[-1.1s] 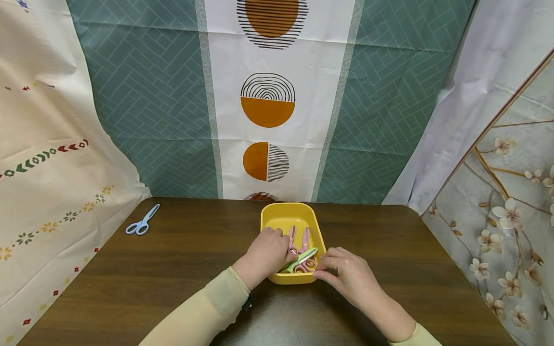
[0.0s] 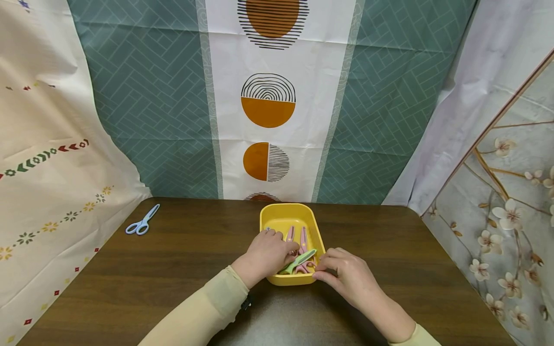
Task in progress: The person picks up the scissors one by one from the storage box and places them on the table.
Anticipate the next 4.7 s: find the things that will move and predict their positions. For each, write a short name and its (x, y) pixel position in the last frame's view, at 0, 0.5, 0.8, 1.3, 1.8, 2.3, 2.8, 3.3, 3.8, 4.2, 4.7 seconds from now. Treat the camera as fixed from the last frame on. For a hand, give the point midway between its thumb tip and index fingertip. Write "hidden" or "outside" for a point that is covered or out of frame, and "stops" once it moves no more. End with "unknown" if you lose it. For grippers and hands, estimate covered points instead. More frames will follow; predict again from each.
pink scissors: (289, 238) (288, 238) (289, 236) (289, 235) (291, 235) (290, 228) (281, 224) (265, 222) (253, 224) (247, 223) (236, 223)
left hand: (293, 257) (290, 255) (289, 252) (288, 252) (288, 249) (286, 244) (277, 243) (260, 241) (248, 241) (242, 239) (231, 237)

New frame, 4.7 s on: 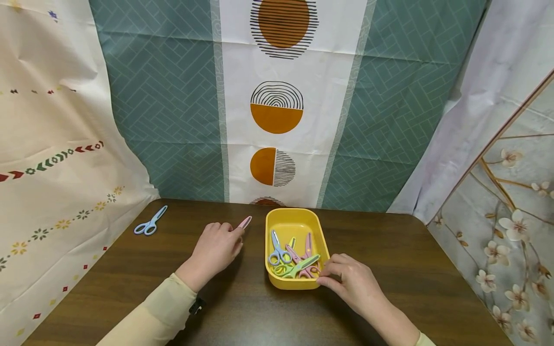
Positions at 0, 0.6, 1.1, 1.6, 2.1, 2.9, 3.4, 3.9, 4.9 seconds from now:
pink scissors: (242, 226) (239, 231) (235, 232) (234, 233) (234, 234) (233, 236) (228, 233) (217, 231) (194, 224)
left hand: (238, 240) (233, 242) (229, 244) (227, 252) (230, 254) (231, 262) (226, 258) (218, 253) (199, 245)

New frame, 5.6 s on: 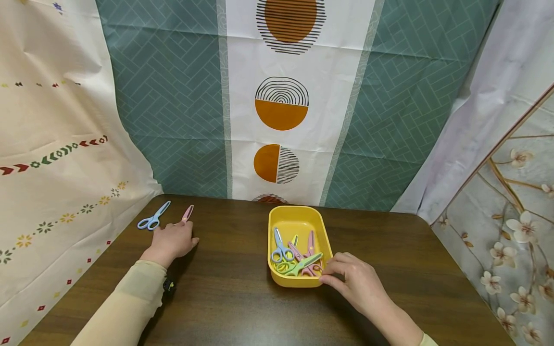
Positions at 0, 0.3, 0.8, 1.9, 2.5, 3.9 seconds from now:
pink scissors: (185, 217) (182, 216) (178, 214) (175, 213) (172, 219) (172, 219)
left hand: (190, 237) (186, 235) (180, 234) (185, 226) (218, 214) (292, 250)

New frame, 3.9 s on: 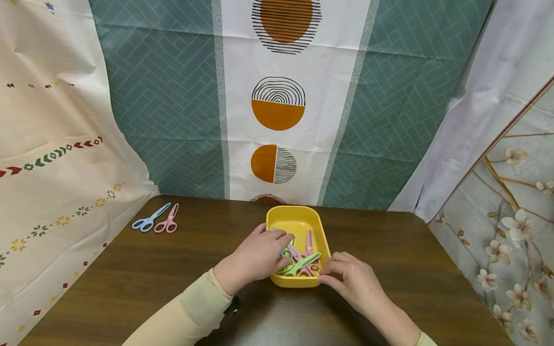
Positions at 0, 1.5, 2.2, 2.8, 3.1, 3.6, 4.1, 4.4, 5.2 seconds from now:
green scissors: (300, 264) (301, 259) (302, 256) (303, 256) (303, 252) (301, 251) (299, 254) (297, 255) (300, 251)
left hand: (289, 250) (293, 270) (295, 266) (294, 263) (295, 256) (295, 254) (289, 261) stops

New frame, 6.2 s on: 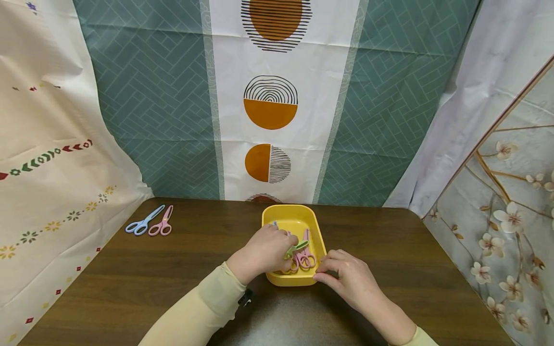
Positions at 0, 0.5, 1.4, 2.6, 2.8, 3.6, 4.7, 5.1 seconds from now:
green scissors: (294, 250) (298, 245) (285, 227) (256, 221) (249, 222) (230, 221) (214, 227) (212, 226)
left hand: (288, 256) (292, 254) (281, 241) (251, 235) (244, 237) (227, 233) (212, 233) (210, 237)

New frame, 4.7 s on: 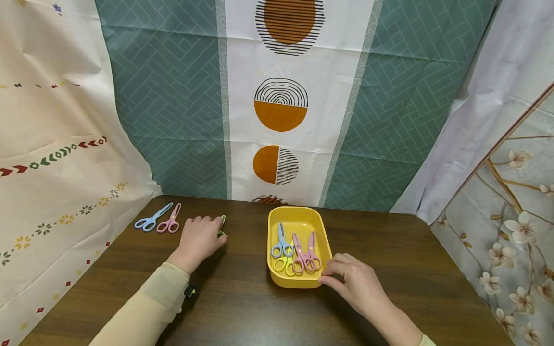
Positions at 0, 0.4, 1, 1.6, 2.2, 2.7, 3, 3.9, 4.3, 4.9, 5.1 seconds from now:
green scissors: (221, 226) (219, 225) (218, 226) (215, 228) (211, 225) (203, 220) (199, 218) (193, 216) stops
left hand: (219, 232) (217, 235) (217, 240) (219, 252) (215, 249) (207, 241) (203, 238) (199, 236) (199, 236) (199, 234) (202, 231)

